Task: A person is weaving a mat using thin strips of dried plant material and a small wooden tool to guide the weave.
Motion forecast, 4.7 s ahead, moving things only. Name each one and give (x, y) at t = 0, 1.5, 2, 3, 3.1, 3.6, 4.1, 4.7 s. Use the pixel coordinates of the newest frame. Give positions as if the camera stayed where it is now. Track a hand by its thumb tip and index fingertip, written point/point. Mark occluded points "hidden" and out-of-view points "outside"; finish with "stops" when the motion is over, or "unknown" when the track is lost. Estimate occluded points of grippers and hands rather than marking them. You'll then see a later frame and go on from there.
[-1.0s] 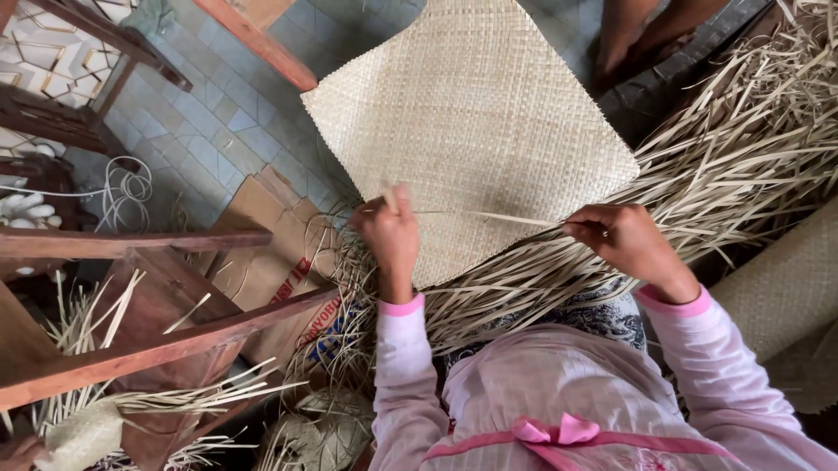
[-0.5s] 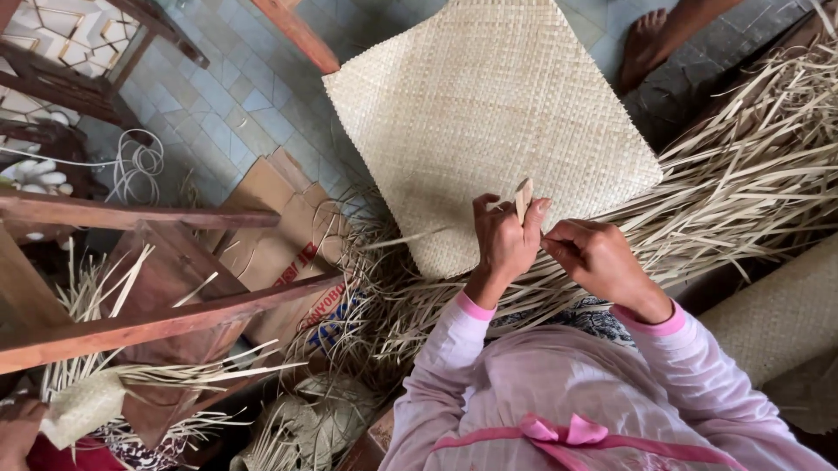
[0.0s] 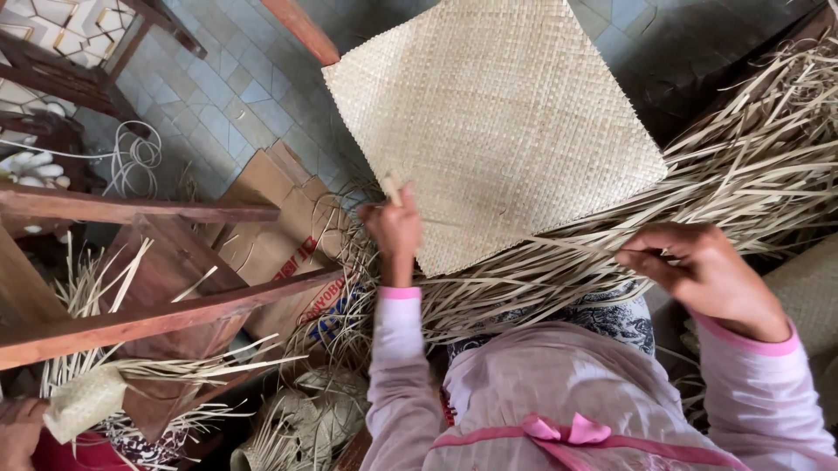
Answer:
small wooden tool: (392, 190) (529, 224) (450, 174) (498, 279) (499, 274) (481, 243) (373, 185) (372, 175)
thin dried plant strip: (537, 239) (453, 131) (497, 229) (460, 244) (372, 247) (389, 206) (472, 267) (484, 275)
left hand: (409, 181)/(415, 205) (554, 223)/(539, 213) (475, 170)/(456, 183) (517, 258)/(509, 246) (522, 275)/(510, 258) (502, 232)/(500, 238) (389, 171)/(403, 180) (388, 167)/(395, 159)
right hand: (635, 265)/(623, 257) (535, 237)/(537, 245) (539, 259)/(539, 270) (524, 237)/(514, 245) (525, 245)/(517, 254) (515, 255)/(509, 263) (538, 347)/(544, 360) (589, 291)/(594, 292)

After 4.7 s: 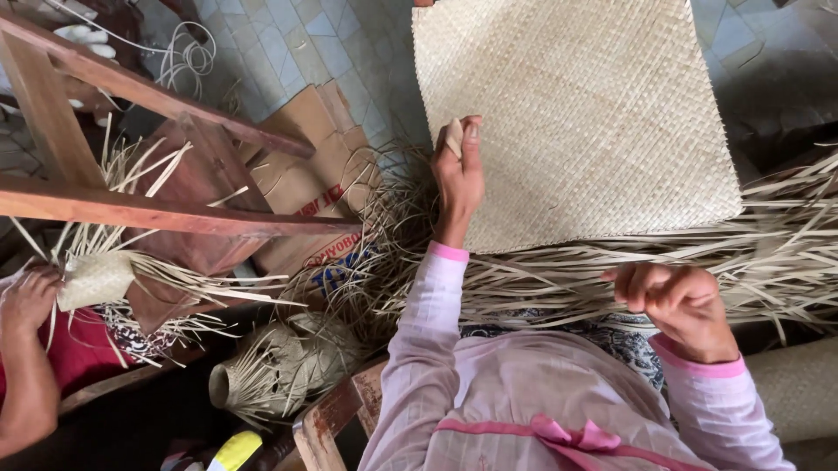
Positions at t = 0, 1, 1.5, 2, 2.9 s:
small wooden tool: (453, 136) (354, 270) (163, 370) (388, 253) (566, 321)
thin dried plant strip: (543, 266) (573, 288) (520, 356) hidden hidden
left hand: (472, 132)/(480, 126) (356, 276)/(373, 272) (192, 326)/(201, 328) (380, 261)/(378, 235) (556, 321)/(555, 311)
right hand: (655, 310)/(661, 312) outside (184, 331)/(166, 333) outside (755, 306)/(729, 317)

